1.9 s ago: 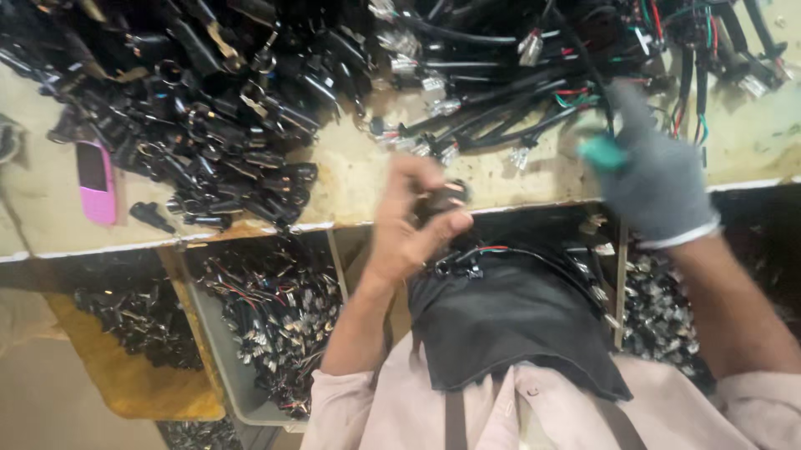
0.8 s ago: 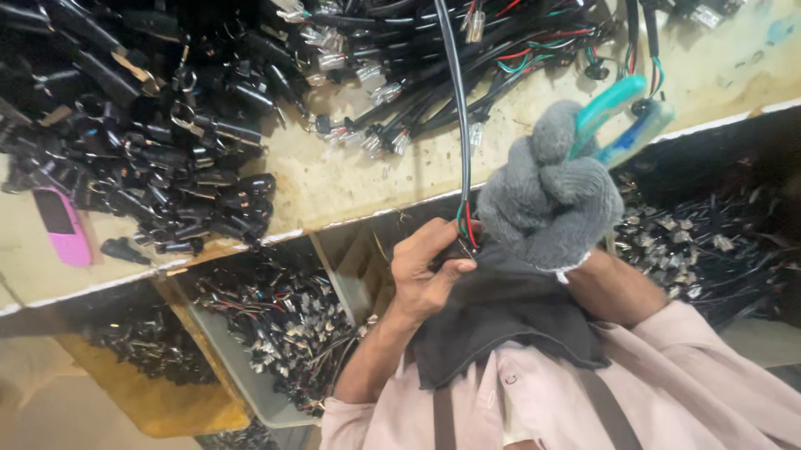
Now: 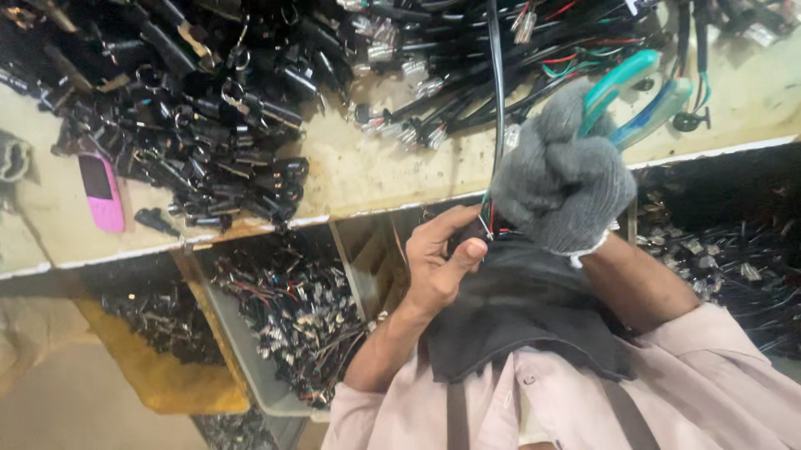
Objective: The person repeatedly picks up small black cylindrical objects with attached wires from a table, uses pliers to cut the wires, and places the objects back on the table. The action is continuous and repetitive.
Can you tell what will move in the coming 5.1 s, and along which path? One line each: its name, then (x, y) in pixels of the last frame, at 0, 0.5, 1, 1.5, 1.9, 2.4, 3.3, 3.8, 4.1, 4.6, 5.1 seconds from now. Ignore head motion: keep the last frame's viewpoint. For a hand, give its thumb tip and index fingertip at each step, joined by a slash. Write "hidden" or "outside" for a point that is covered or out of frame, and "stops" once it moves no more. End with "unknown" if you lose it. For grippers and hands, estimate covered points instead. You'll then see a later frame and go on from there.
teal-handled pliers: (616, 112) (586, 75) (572, 126) (607, 205) (552, 208) (733, 201) (573, 146) (551, 186) (548, 131) (685, 195) (556, 100)
black cable with colored wires: (498, 100) (535, 235) hidden hidden hidden hidden hidden hidden hidden hidden hidden
black ignition lock barrel: hidden hidden (341, 131) (473, 208) (494, 225) (509, 239) hidden hidden hidden hidden hidden
black cable with colored wires: hidden hidden (514, 121) (515, 147) (510, 117) (503, 138) hidden hidden hidden hidden hidden
black ignition lock barrel: hidden hidden hidden hidden hidden hidden hidden (332, 162) (474, 217) (488, 237) hidden
black cable with colored wires: hidden hidden hidden hidden hidden hidden hidden (460, 125) (455, 116) (451, 151) (542, 229)
left hand: (473, 229)/(479, 198) (459, 245)/(451, 235) (362, 129)/(318, 85) (478, 223)/(479, 194) (504, 233)/(498, 200) (515, 243)/(518, 218) (331, 140)/(339, 108) (364, 162)/(311, 138) (488, 227)/(487, 197) (505, 240)/(498, 206) (472, 237)/(484, 199)
right hand: (563, 160)/(562, 173) (633, 75)/(627, 66) (581, 139)/(595, 115) (546, 237)/(555, 220) (519, 205)/(521, 199) (580, 226)/(584, 211) (541, 144)/(564, 83) (568, 169)/(557, 160) (537, 137)/(534, 110) (542, 224)/(545, 195) (572, 90)/(570, 79)

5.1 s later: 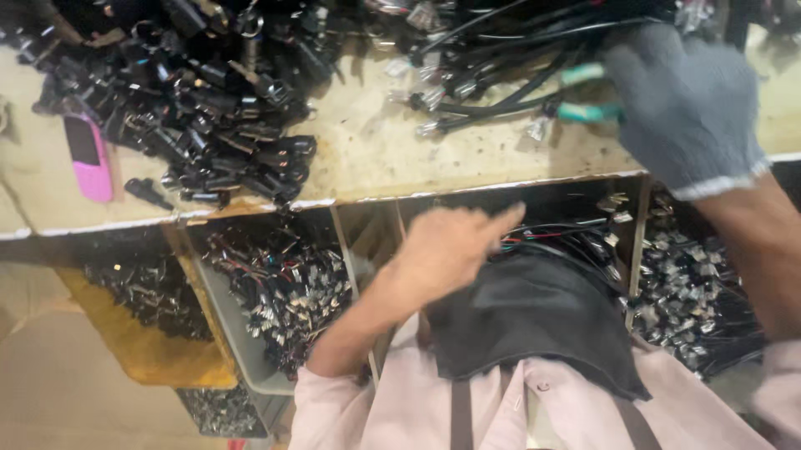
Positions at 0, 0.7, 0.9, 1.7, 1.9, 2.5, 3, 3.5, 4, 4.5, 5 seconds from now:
teal-handled pliers: (593, 95) (591, 133) (599, 131) (562, 121) (535, 253) (694, 239) (682, 92) (590, 177) (596, 147) (634, 200) (741, 213)
black ignition lock barrel: hidden (466, 145) (518, 212) (486, 219) (485, 222) (496, 245) hidden hidden hidden hidden hidden
black cable with colored wires: hidden (504, 128) (480, 120) (468, 100) (445, 131) (443, 174) hidden hidden hidden hidden hidden
black ignition lock barrel: hidden hidden hidden hidden hidden hidden hidden (490, 191) (492, 170) (507, 212) (512, 239)
black cable with colored wires: hidden hidden hidden hidden hidden hidden (546, 39) (510, 107) (493, 118) (538, 89) (480, 145)
left hand: (481, 231)/(499, 193) (464, 177)/(475, 109) (523, 239)/(532, 198) (493, 224)/(507, 202) (498, 222)/(510, 207) (515, 255)/(521, 223) (386, 122)/(362, 83) (490, 206)/(497, 162) (502, 173)/(496, 143) (522, 213)/(536, 191) (533, 250)/(532, 217)
right hand: (612, 87)/(614, 74) (601, 144)/(589, 108) (621, 135)/(614, 109) (540, 136)/(526, 105) (548, 214)/(529, 200) (538, 240)/(549, 221) (664, 102)/(671, 82) (602, 160)/(603, 148) (619, 140)/(620, 114) (578, 177)/(578, 150) (586, 217)/(577, 198)

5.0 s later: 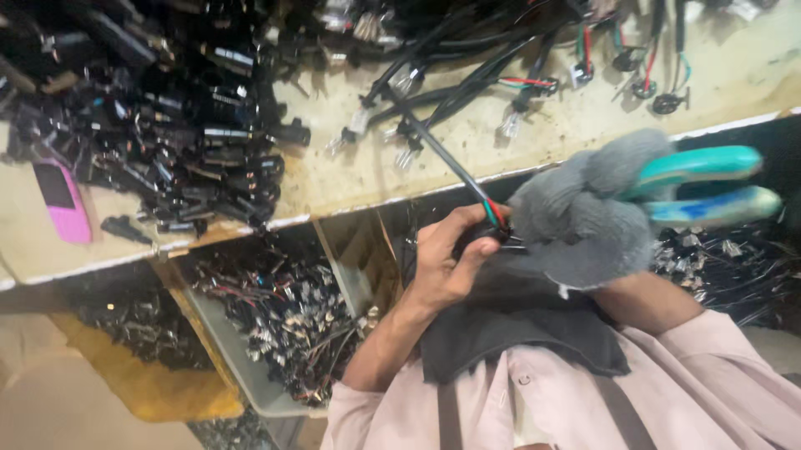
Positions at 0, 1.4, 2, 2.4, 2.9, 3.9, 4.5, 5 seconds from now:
teal-handled pliers: (682, 188) (520, 246) (624, 136) (555, 53) (552, 127) (529, 265) (705, 198) (462, 85)
black ignition lock barrel: hidden (472, 225) (474, 261) hidden hidden hidden hidden hidden
black cable with colored wires: hidden (431, 137) (431, 150) (514, 230) hidden hidden hidden hidden
black ignition lock barrel: hidden hidden hidden hidden (316, 157) (477, 234) (494, 249) hidden
black cable with colored wires: hidden hidden hidden hidden (526, 18) (427, 130) (431, 142) (534, 228)
left hand: (501, 244)/(497, 211) (498, 229)/(499, 200) (490, 264)/(484, 182) (429, 219)/(434, 209) (332, 172)/(338, 137) (479, 223)/(496, 219) (481, 238)/(493, 221) (464, 255)/(469, 220)
right hand: (542, 207)/(533, 189) (512, 230)/(498, 213) (498, 130)/(529, 76) (563, 67)/(590, 56) (557, 138)/(578, 127) (504, 247)/(503, 233) (546, 199)/(552, 185) (472, 67)/(468, 48)

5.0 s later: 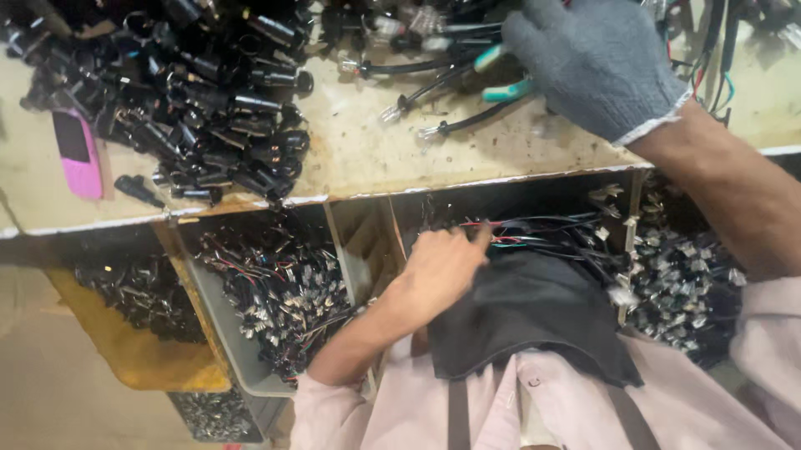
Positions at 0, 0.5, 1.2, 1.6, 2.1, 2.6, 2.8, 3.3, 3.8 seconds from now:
teal-handled pliers: (506, 75) (647, 157) (549, 238) (534, 201) (615, 222) (713, 200) (745, 202) (588, 139) (602, 152)
black ignition lock barrel: hidden (348, 37) (494, 224) (508, 219) (525, 214) (517, 216) (516, 243) hidden hidden
black cable with colored wires: hidden (502, 107) (443, 144) (452, 109) (476, 120) (471, 126) (469, 145) hidden hidden
left hand: (477, 252)/(486, 217) (342, 61)/(329, 27) (516, 223)/(527, 193) (538, 215)/(552, 189) (539, 221)/(544, 203) (537, 224)/(538, 195) (536, 255)/(538, 220) (360, 28)/(308, 19) (430, 57)/(426, 8)
right hand: (518, 57)/(518, 36) (599, 155)/(621, 119) (534, 235)/(522, 202) (545, 207)/(531, 163) (559, 205)/(561, 204) (586, 197)/(596, 192) (566, 195)/(578, 189) (601, 146)/(604, 126) (609, 148)/(614, 129)

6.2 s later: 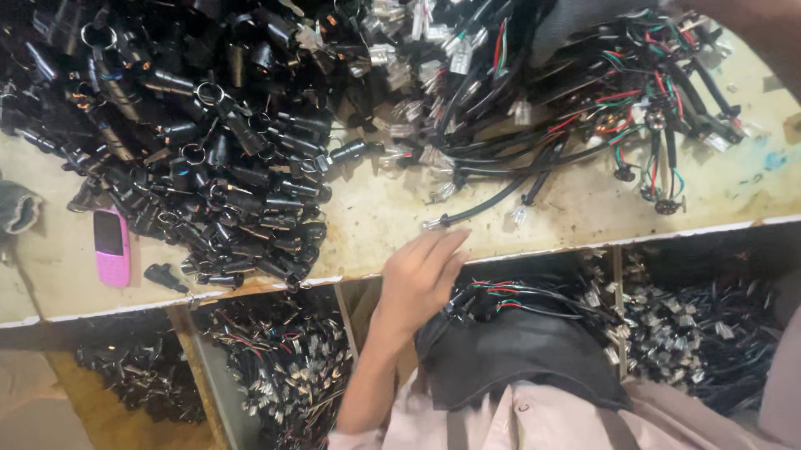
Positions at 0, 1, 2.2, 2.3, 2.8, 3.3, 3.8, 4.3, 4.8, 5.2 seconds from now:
teal-handled pliers: hidden hidden (578, 211) (602, 219) (572, 226) (536, 343) (644, 250) (530, 381) (643, 282) (529, 168)
bundle of black cables: (551, 69) hidden (504, 160) stops
black ignition lock barrel: hidden hidden (464, 281) (482, 281) (490, 307) (494, 306) (506, 313) (493, 320) (491, 328) hidden
black cable with colored wires: hidden hidden hidden hidden (499, 204) (446, 254) (517, 223) (433, 262) (433, 265) (577, 309)
left hand: (460, 249)/(458, 227) (477, 170)/(460, 146) (467, 295)/(478, 249) (477, 300)/(495, 268) (506, 320)/(507, 286) (514, 317)/(511, 283) (506, 314)/(521, 317) (504, 315)/(519, 296) (500, 327)/(505, 307) (518, 361)/(538, 314)

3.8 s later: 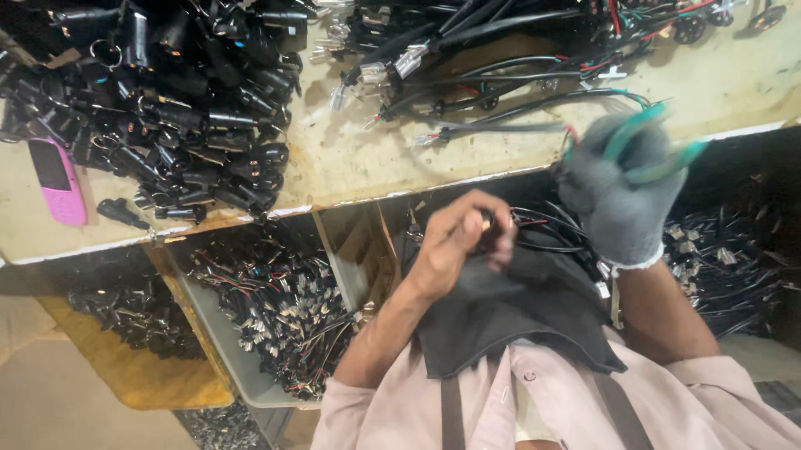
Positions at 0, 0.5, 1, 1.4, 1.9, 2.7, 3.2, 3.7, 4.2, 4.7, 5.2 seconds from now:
teal-handled pliers: (648, 148) (511, 302) (643, 191) (511, 41) (517, 165) (517, 243) (538, 182) (679, 128) (567, 156) (563, 168) (574, 198)
black ignition lock barrel: (486, 229) (473, 239) (471, 249) hidden hidden hidden hidden hidden hidden hidden hidden
black cable with colored wires: (501, 127) (407, 179) (407, 182) (567, 226) hidden hidden hidden hidden hidden hidden hidden
black ignition lock barrel: hidden hidden hidden hidden hidden (473, 208) (479, 213) (528, 232) hidden hidden hidden
black cable with colored wires: hidden hidden hidden hidden (429, 134) (427, 130) (425, 127) (477, 157) hidden hidden hidden
black ignition lock barrel: hidden hidden hidden hidden hidden hidden hidden hidden hidden (485, 193) (494, 221)
black cable with colored wires: (538, 104) (538, 104) (538, 104) (538, 104) (538, 104) (538, 104) (538, 104) (538, 104) (468, 125) (496, 96) (471, 117)
left hand: (484, 229)/(503, 234) (485, 233)/(502, 212) (480, 247)/(487, 226) (501, 284)/(524, 235) (266, 96)/(278, 73) (475, 213)/(485, 188) (490, 217)/(488, 192) (507, 258)/(521, 213) (278, 105)/(274, 91) (501, 219)/(494, 185) (505, 233)/(501, 201)
right hand: (584, 156)/(601, 146) (502, 269)/(497, 253) (567, 195)/(572, 189) (473, 70)/(476, 63) (525, 147)/(535, 136) (519, 201)/(510, 174) (509, 206)/(509, 193) (549, 178)/(552, 158) (570, 148)/(578, 116) (588, 155)/(573, 128) (538, 218)/(539, 191)

